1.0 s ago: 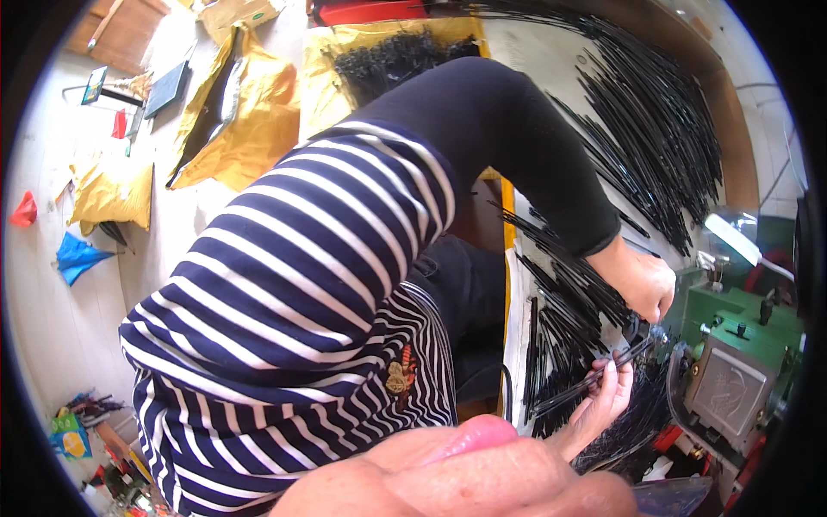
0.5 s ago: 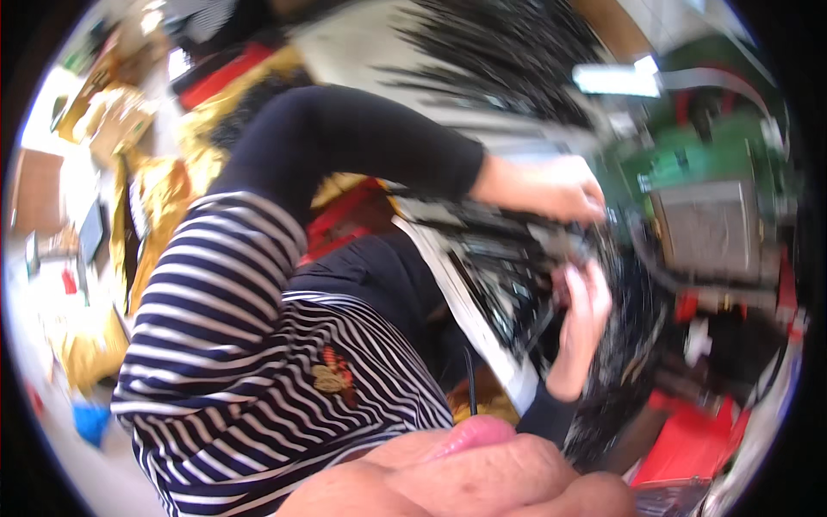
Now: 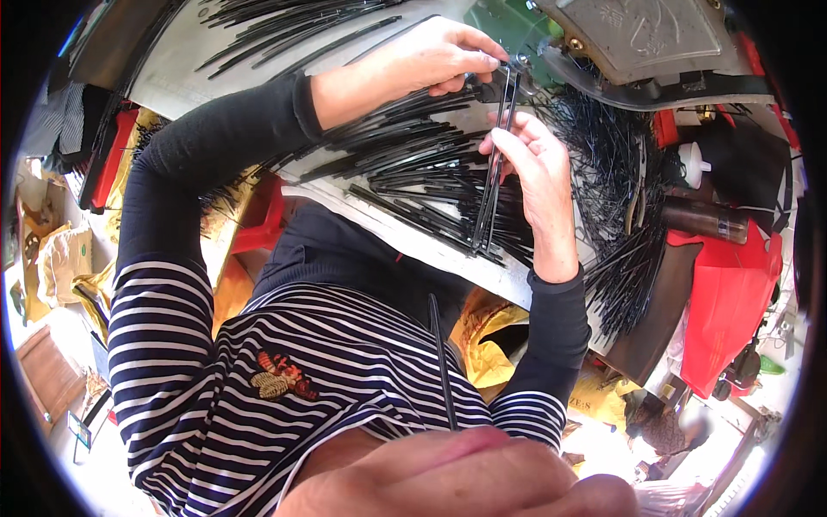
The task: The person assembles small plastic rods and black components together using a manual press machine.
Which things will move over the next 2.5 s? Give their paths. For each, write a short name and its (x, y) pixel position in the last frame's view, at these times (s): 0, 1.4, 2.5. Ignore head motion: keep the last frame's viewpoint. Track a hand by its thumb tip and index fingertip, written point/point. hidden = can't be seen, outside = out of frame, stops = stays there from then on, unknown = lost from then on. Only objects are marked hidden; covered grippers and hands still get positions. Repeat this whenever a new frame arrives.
black folding rod assembly: (496, 160) (507, 143) (497, 143)
left hand: (502, 68)/(506, 60) (528, 56)/(525, 54) (527, 68)/(503, 83)
right hand: (499, 133)/(491, 120) (516, 111)/(505, 97) (518, 96)/(510, 95)

